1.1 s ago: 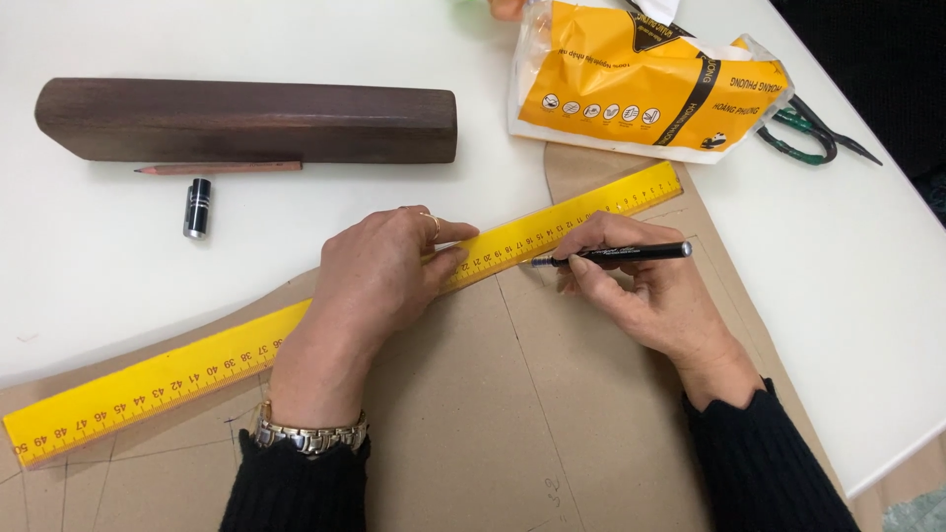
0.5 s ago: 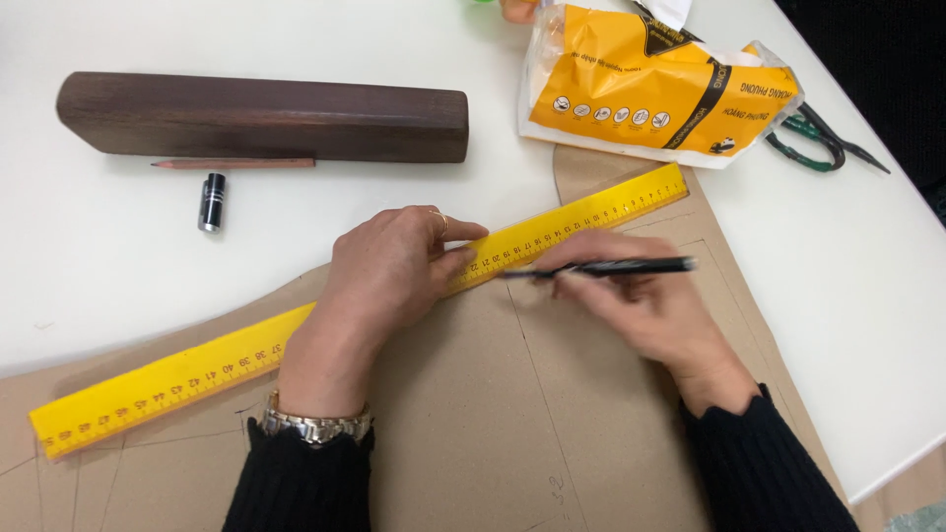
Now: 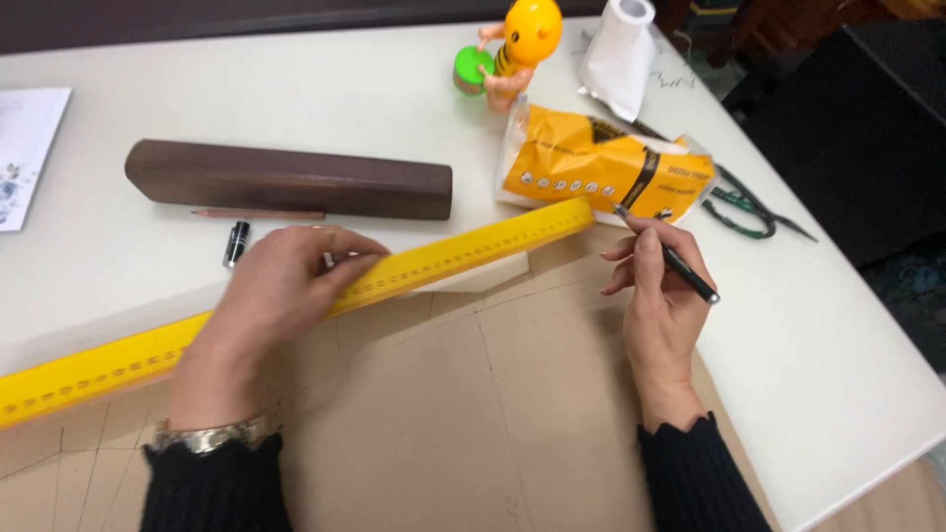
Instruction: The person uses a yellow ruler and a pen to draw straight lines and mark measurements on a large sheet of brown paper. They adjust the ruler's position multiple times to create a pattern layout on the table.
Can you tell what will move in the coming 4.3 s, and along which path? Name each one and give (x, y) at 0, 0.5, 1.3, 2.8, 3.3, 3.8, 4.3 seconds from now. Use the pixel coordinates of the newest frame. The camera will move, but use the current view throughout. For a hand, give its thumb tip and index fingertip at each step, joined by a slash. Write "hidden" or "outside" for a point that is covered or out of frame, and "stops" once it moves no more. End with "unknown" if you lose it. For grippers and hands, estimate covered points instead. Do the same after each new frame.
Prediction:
yellow ruler: (303, 300) (152, 409) outside (415, 491) (458, 393) (369, 334) (257, 290)
black pen: (668, 256) (671, 276) (570, 329) outside (609, 410) (496, 323) (387, 265)
left hand: (367, 261)/(382, 260) (226, 327)/(229, 348) outside outside outside outside outside
right hand: (653, 232)/(638, 223) (650, 249)/(630, 248) (539, 312)/(523, 307) outside/(558, 498) (580, 439)/(555, 384) (488, 355)/(461, 321) (394, 299)/(368, 269)

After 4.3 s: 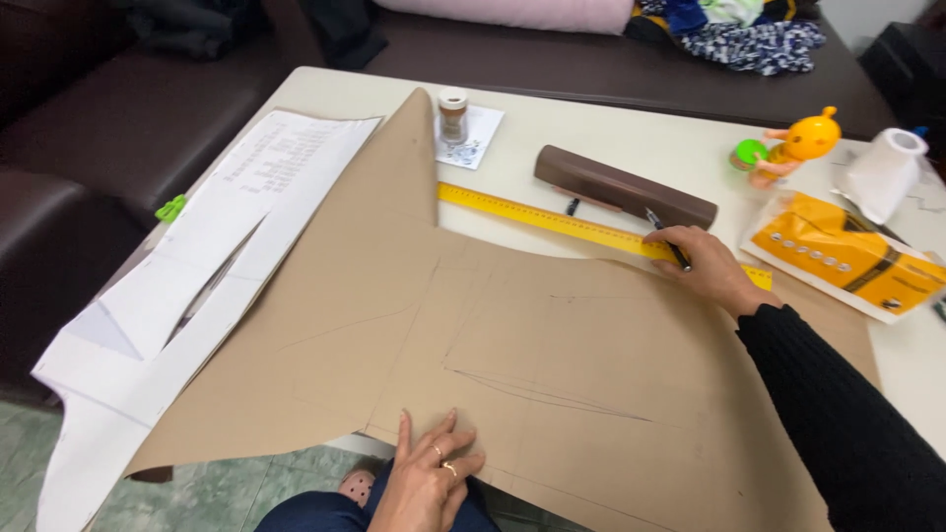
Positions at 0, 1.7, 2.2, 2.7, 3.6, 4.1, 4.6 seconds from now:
black pen: (668, 239) (570, 241) stops
green-handled scissors: (944, 288) (944, 288) (944, 288) (939, 290) outside hidden hidden
right hand: (658, 263)/(648, 242) outside outside outside outside unknown

